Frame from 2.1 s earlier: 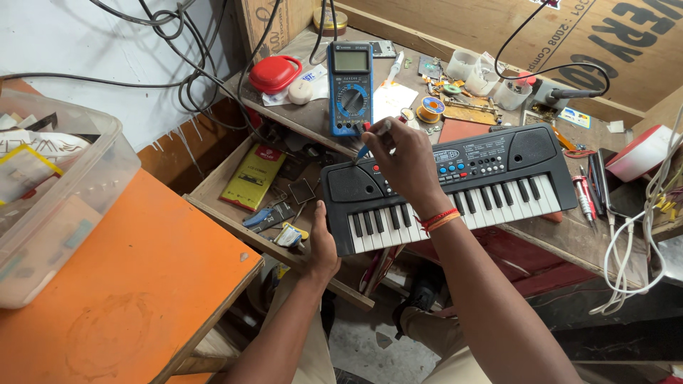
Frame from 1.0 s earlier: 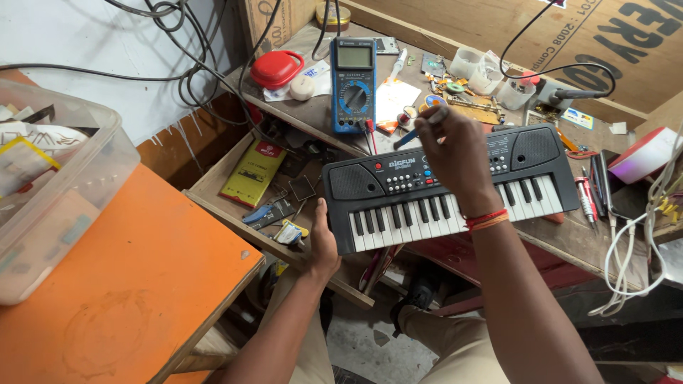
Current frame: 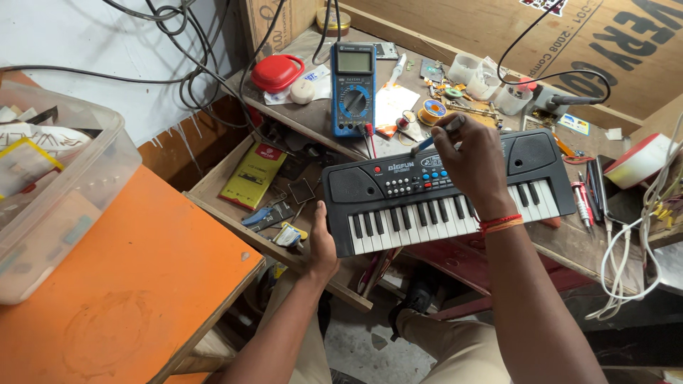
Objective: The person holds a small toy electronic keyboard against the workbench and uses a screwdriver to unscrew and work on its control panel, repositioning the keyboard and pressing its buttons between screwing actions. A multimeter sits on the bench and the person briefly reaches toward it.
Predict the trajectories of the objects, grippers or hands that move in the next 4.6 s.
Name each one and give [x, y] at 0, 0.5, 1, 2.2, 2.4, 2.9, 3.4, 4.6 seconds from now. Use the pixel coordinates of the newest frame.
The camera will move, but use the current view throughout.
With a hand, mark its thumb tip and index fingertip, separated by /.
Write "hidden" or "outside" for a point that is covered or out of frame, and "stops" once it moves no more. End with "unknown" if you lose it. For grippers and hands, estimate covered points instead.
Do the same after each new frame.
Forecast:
blue-handled brush tool: [438, 135] [428, 138] [428, 138] [449, 135] [476, 124] [481, 134] [516, 127] [575, 122]
right hand: [437, 127]/[440, 124] [425, 135]/[428, 133] [424, 137]/[423, 137] [444, 132]/[441, 132] [469, 126]/[467, 125] [486, 130]/[481, 128] [512, 128]/[507, 125] [572, 119]/[566, 119]

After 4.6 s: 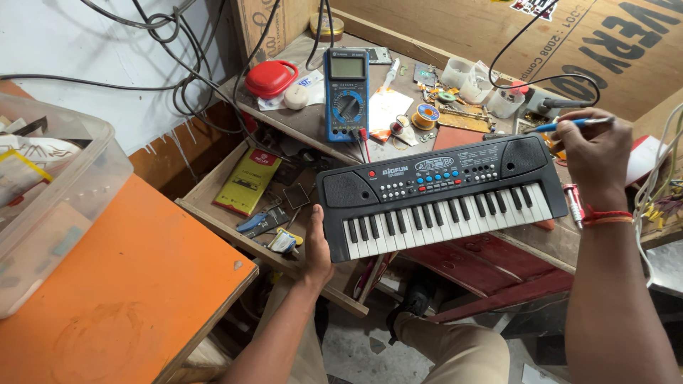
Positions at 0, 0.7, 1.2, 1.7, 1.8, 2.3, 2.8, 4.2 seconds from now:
blue-handled brush tool: [568, 124] [580, 135] [584, 157] [607, 188] [608, 180] [612, 216] [608, 210] [592, 212]
right hand: [565, 121]/[559, 121] [577, 133]/[575, 132] [573, 155]/[574, 159] [599, 182]/[596, 191] [598, 175]/[593, 178] [605, 210]/[598, 211] [596, 204]/[591, 205] [580, 211]/[573, 207]

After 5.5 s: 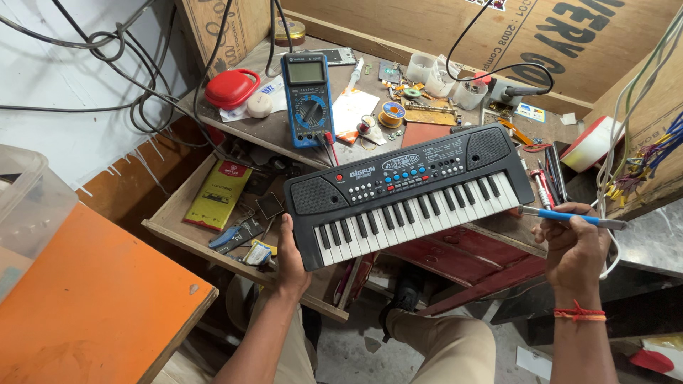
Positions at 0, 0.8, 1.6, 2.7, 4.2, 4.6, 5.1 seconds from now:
black toy keyboard: [409, 194] [398, 196] [392, 199] [392, 199] [394, 199] [384, 202] [385, 202]
blue-handled brush tool: [571, 218] [564, 219] [517, 194] [519, 202] [522, 210] [504, 196] [519, 212]
left hand: [284, 217]/[314, 208] [273, 217]/[299, 208] [264, 221]/[294, 211] stops
right hand: [576, 219]/[559, 213] [555, 216]/[553, 215] [504, 196]/[506, 184] [509, 208]/[505, 188] [515, 204]/[511, 206] [493, 199]/[489, 188] [505, 208]/[500, 208]

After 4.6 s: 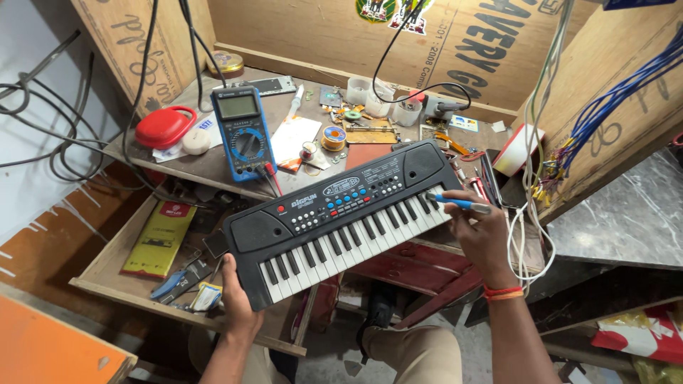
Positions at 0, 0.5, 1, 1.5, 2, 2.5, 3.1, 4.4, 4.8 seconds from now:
black toy keyboard: [348, 221] [348, 220] [349, 220] [352, 219] [355, 217] [355, 216] [358, 217] stops
blue-handled brush tool: [458, 203] [474, 216] [461, 207] [477, 204] [486, 206] [478, 212] [480, 217] [481, 219] [484, 214]
left hand: [225, 256]/[252, 240] [225, 257]/[254, 241] [226, 256]/[255, 239] [228, 255]/[258, 240] [227, 257]/[257, 240] [229, 256]/[260, 242] [232, 255]/[262, 240] stops
right hand: [448, 207]/[444, 196] [460, 214]/[456, 214] [450, 209]/[444, 202] [470, 194]/[460, 202] [478, 201]/[472, 212] [466, 207]/[457, 214] [466, 210]/[463, 213] [463, 219]/[468, 219] [472, 208]/[473, 213]

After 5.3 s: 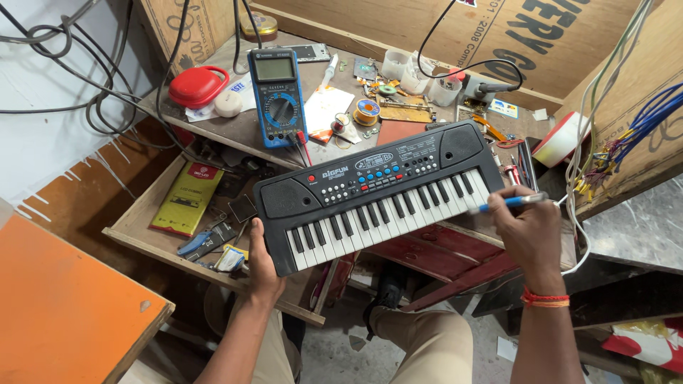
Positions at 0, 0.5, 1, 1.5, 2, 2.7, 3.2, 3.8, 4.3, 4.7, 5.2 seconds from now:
blue-handled brush tool: [509, 203] [516, 204] [479, 189] [490, 186] [488, 205] [487, 202] [487, 204] [465, 184] [474, 196] [476, 192] [476, 186]
right hand: [491, 194]/[490, 201] [500, 197]/[499, 203] [470, 190]/[466, 180] [477, 184]/[472, 180] [478, 204]/[475, 203] [480, 202]/[473, 198] [477, 201]/[471, 200] [456, 184]/[451, 183] [469, 193]/[464, 196] [470, 195]/[459, 188] [471, 192]/[460, 185]

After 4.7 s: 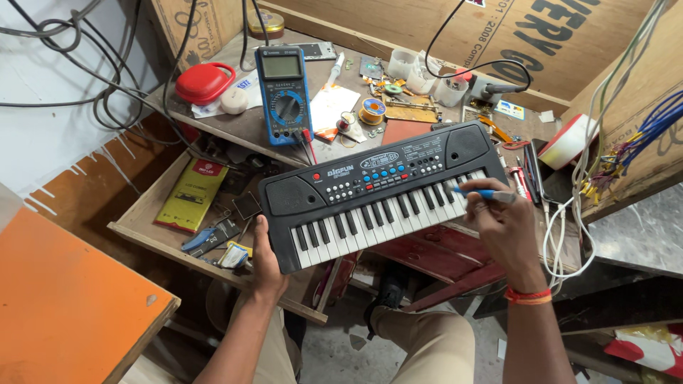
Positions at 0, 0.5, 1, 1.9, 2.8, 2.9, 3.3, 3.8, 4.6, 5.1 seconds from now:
blue-handled brush tool: [480, 193] [479, 187] [472, 194] [484, 214] [464, 198] [463, 197] [472, 199] [483, 199] [477, 203] [480, 216]
left hand: [259, 218]/[289, 206] [260, 217]/[291, 209] [260, 217]/[290, 210] [260, 219]/[290, 211] [262, 218]/[270, 199] [263, 218]/[257, 198] [321, 272]/[252, 200] [332, 272]/[272, 206] stops
right hand: [474, 196]/[463, 189] [474, 193]/[464, 186] [469, 199]/[458, 187] [472, 213]/[466, 208] [452, 197]/[446, 192] [451, 197]/[446, 192] [463, 197]/[460, 195] [468, 199]/[464, 200] [461, 195]/[461, 197] [470, 210]/[466, 217]

